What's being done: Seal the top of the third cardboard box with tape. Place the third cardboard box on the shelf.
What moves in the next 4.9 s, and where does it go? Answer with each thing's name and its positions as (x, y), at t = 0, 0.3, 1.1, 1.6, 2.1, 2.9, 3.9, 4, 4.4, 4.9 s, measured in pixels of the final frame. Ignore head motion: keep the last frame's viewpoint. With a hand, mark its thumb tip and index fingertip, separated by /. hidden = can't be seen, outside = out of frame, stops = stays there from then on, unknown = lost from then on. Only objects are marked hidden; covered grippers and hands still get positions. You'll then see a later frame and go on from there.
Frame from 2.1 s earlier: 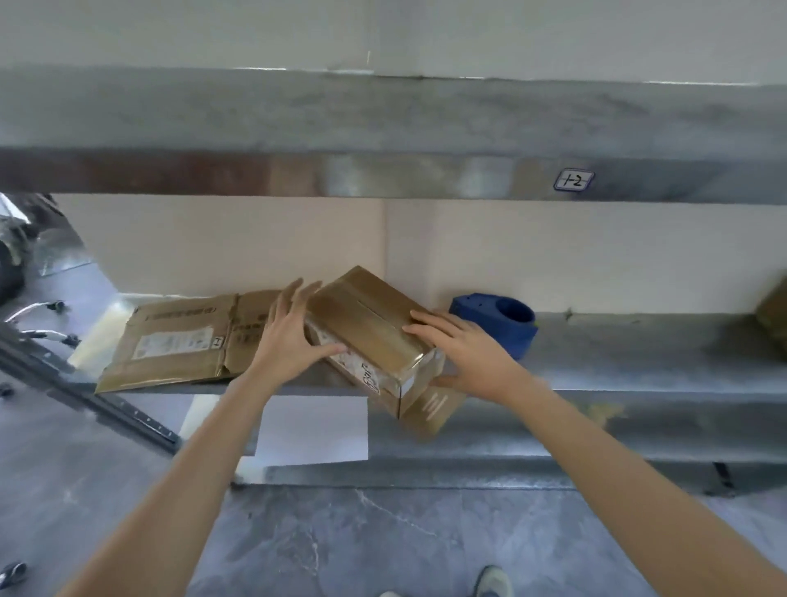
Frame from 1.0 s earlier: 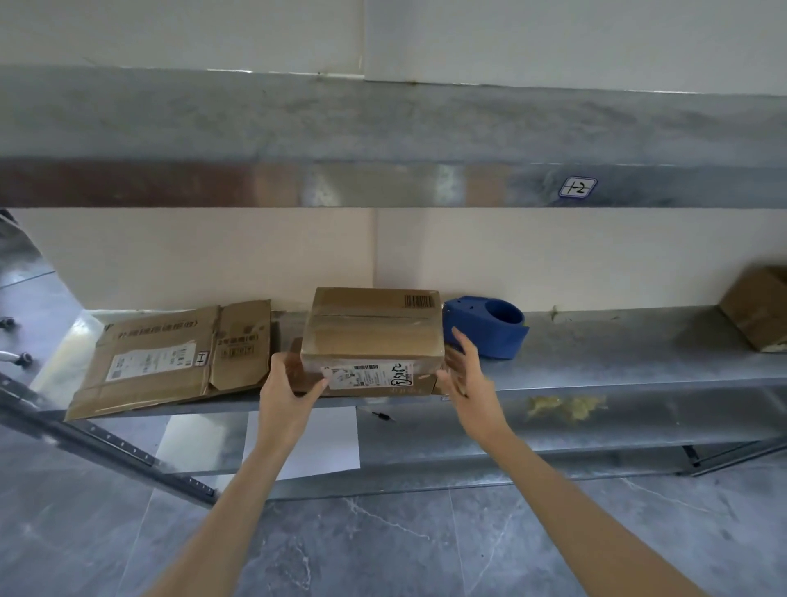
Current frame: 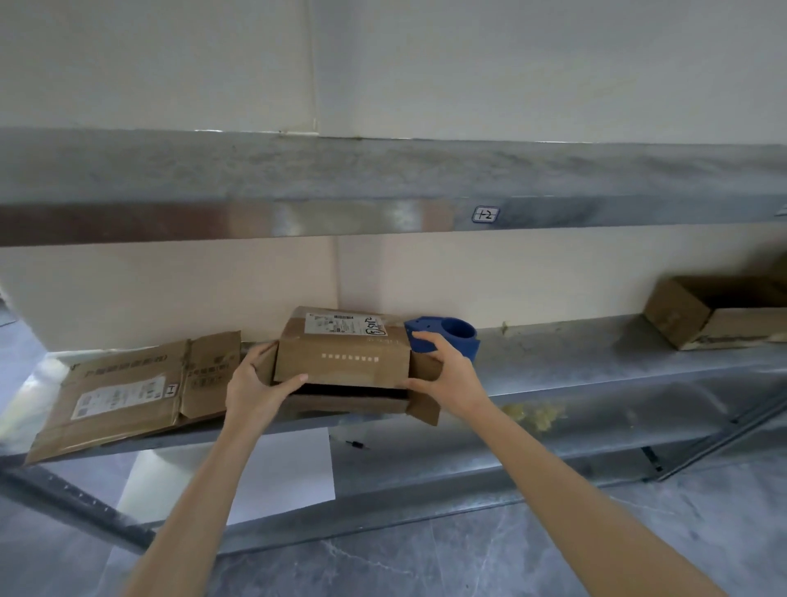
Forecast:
small brown cardboard box with handwritten label: (344, 359) (351, 361) (348, 366) (357, 366) (358, 363) (353, 352) (349, 320) (362, 313) (449, 300) (590, 306)
left hand: (307, 374)/(278, 342) (314, 358)/(277, 341) (310, 374)/(271, 344) (317, 409)/(279, 352) (329, 417)/(284, 353) (328, 383)/(282, 326) (312, 349)/(266, 288) (325, 343)/(280, 283) (434, 327)/(397, 267) (616, 329)/(578, 275)
right hand: (403, 381)/(415, 335) (404, 367)/(422, 328) (403, 359)/(420, 316) (410, 313)/(425, 333) (412, 301)/(424, 329) (383, 354)/(401, 311) (388, 339)/(410, 283) (400, 337)/(422, 282) (506, 329)/(530, 272) (688, 333)/(707, 283)

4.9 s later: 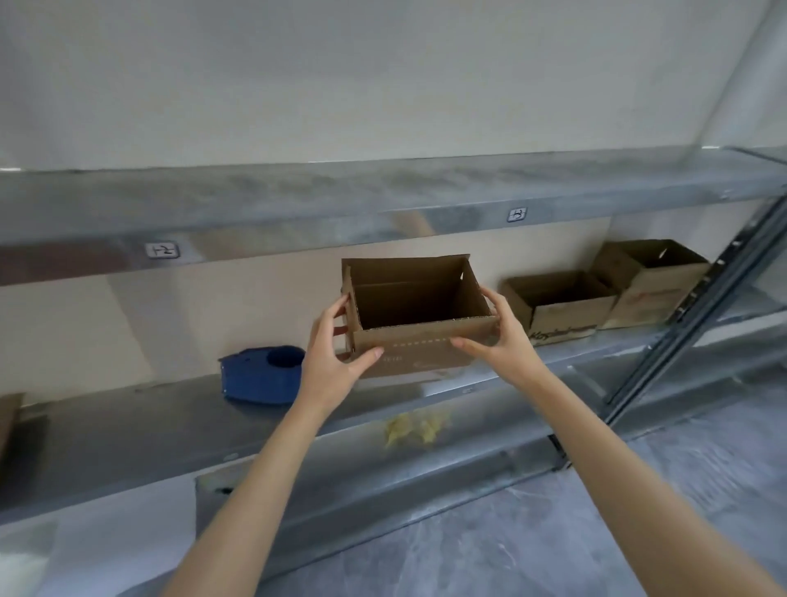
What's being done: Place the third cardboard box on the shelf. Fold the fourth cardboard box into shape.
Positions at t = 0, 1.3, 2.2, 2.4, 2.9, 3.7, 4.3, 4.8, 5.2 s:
small brown cardboard box with handwritten label: (416, 318) (474, 314) stops
brown cardboard box with black Chinese print and white label: (9, 421) (9, 421) (9, 421) (9, 421) (9, 421) (9, 421) outside outside outside
left hand: (381, 347)/(346, 295) (463, 323)/(432, 292) (287, 378)/(241, 343) (186, 429)/(128, 387) outside outside outside outside outside
right hand: (458, 342)/(476, 290) (532, 287)/(538, 261) (348, 327)/(341, 280) (267, 357)/(265, 301) (83, 417)/(98, 352) outside outside outside outside

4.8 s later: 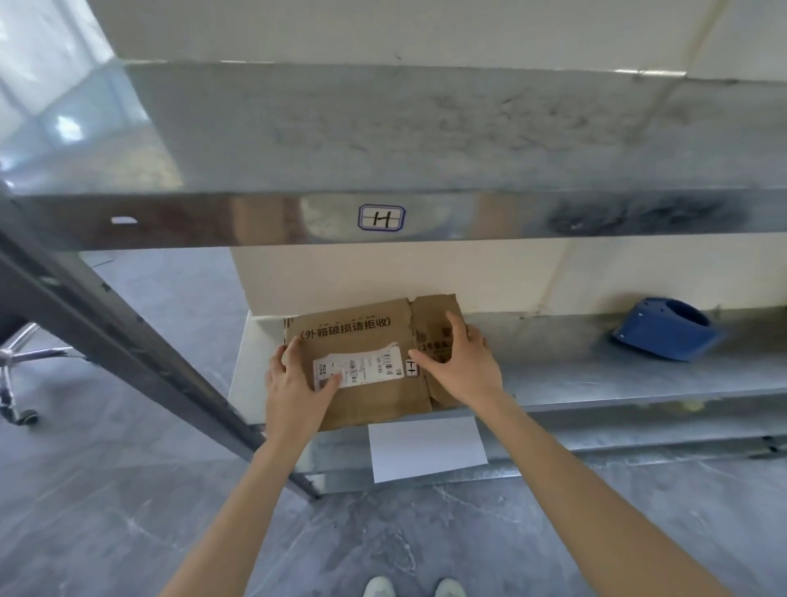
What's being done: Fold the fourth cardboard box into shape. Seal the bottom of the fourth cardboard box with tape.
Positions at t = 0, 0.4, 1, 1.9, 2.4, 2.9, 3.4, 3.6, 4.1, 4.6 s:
brown cardboard box with black Chinese print and white label: (371, 363) (442, 338) (587, 338) (576, 337) (570, 335) (569, 338) (568, 336) (570, 337) (573, 336) (580, 334)
left hand: (338, 371)/(296, 334) (419, 345)/(359, 285) (567, 361)/(520, 317) (537, 340)/(508, 305) (519, 330)/(496, 288) (516, 330)/(523, 309) (554, 330)/(548, 312) (561, 328)/(557, 311) (562, 331)/(560, 315) (563, 330)/(563, 315)
right hand: (412, 350)/(450, 310) (500, 337)/(532, 279) (627, 361)/(628, 307) (625, 336)/(621, 307) (618, 330)/(638, 279) (615, 333)/(608, 308) (608, 332)/(597, 315) (623, 331)/(611, 300) (685, 324)/(681, 293) (665, 347)/(654, 295)

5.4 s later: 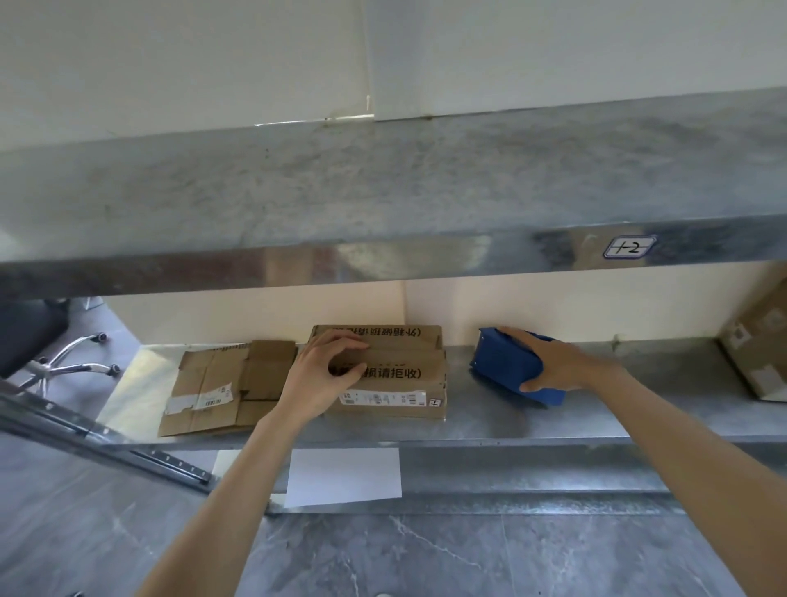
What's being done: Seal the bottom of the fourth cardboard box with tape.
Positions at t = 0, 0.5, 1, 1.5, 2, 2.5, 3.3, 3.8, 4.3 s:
brown cardboard box with black Chinese print and white label: (379, 372) (370, 376) (357, 385) (345, 390) (349, 389) (348, 387) (324, 399) stops
blue tape dispenser: (518, 366) (512, 353) (394, 361) (325, 380) (328, 376) (321, 376) (261, 399) (266, 392) (320, 380)
left hand: (364, 364)/(368, 347) (322, 357)/(324, 329) (321, 366)/(325, 343) (319, 370)/(319, 345) (324, 370)/(324, 352) (317, 369)/(320, 347) (312, 341)/(333, 313) (302, 349)/(320, 343) (266, 343)/(265, 341)
right hand: (519, 389)/(497, 326) (507, 353)/(506, 302) (427, 351)/(427, 293) (374, 366)/(352, 322) (377, 366)/(355, 325) (371, 368)/(348, 320) (362, 385)/(318, 340) (358, 377)/(311, 334) (400, 365)/(360, 324)

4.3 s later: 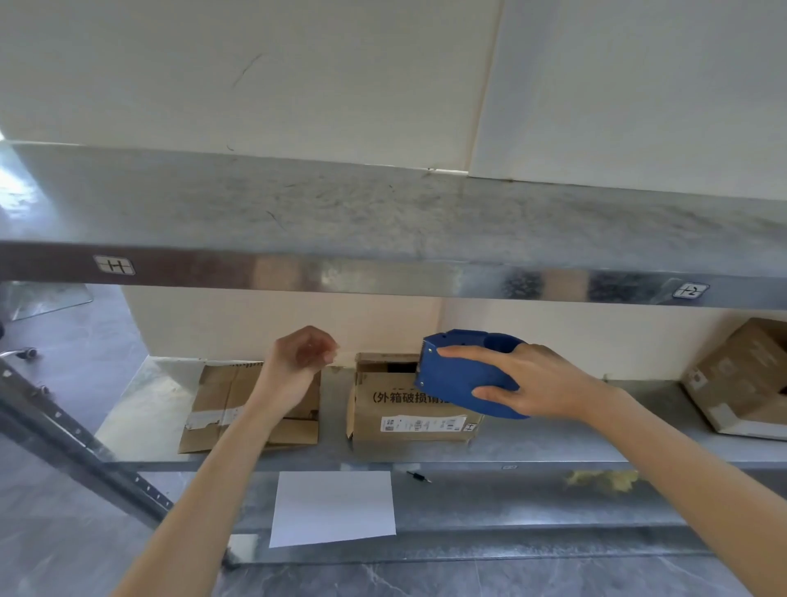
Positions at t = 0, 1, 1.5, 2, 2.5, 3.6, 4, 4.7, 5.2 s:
blue tape dispenser: (476, 373) (482, 379) (469, 374) (469, 371) (469, 371) (463, 377) (460, 376) (452, 389) (462, 386)
left hand: (332, 355)/(335, 353) (355, 382)/(346, 370) (358, 386)/(343, 372) (352, 377)/(346, 371) (345, 378)/(344, 379) (347, 393)/(352, 381) (399, 419)/(367, 367) (384, 439)/(374, 371) (413, 427)/(391, 368)
right hand: (472, 379)/(447, 340) (468, 379)/(444, 350) (448, 369)/(426, 343) (443, 366)/(422, 344) (445, 364)/(423, 342) (440, 372)/(416, 351) (439, 371)/(414, 349) (433, 386)/(411, 361) (440, 381)/(420, 359)

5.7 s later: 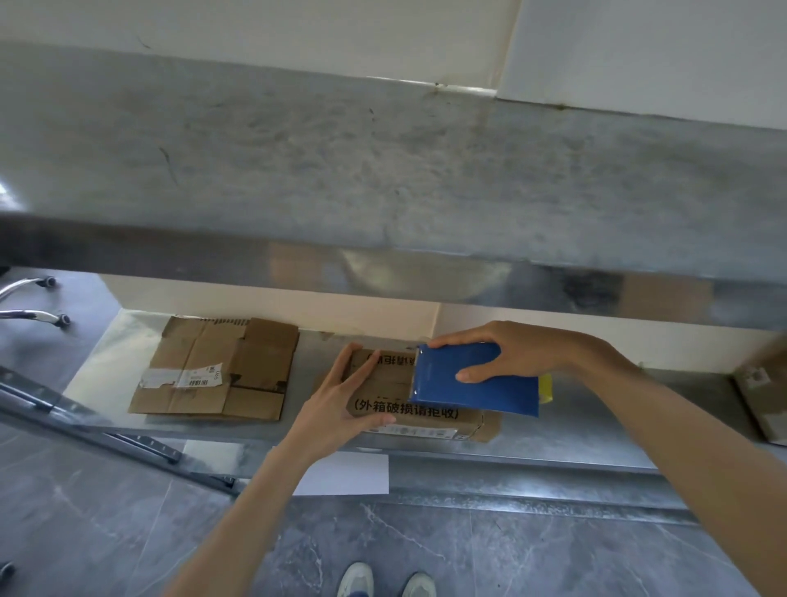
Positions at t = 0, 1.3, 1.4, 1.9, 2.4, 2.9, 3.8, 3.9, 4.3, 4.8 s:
brown cardboard box with black Chinese print and white label: (416, 396) (438, 394) (440, 394) (431, 397) (419, 402) (419, 399) (419, 402) (419, 402) (408, 398) (409, 400)
blue tape dispenser: (477, 378) (596, 395) (593, 394) (556, 407) (531, 407) (526, 380) (542, 384) (548, 390) stops
left hand: (396, 422)/(381, 349) (399, 421)/(383, 346) (398, 421)/(384, 348) (398, 422)/(382, 350) (400, 419)/(384, 348) (397, 416)/(381, 347) (402, 421)/(380, 348) (401, 420)/(379, 349) (399, 417)/(369, 345) (401, 410)/(400, 355)
right hand: (455, 372)/(429, 342) (576, 389)/(544, 357) (572, 389)/(541, 357) (525, 397)/(505, 365) (500, 396)/(486, 359) (515, 374)/(537, 337) (517, 371)/(533, 341) (482, 371)/(495, 338) (434, 374)/(456, 336) (424, 383)/(418, 346)

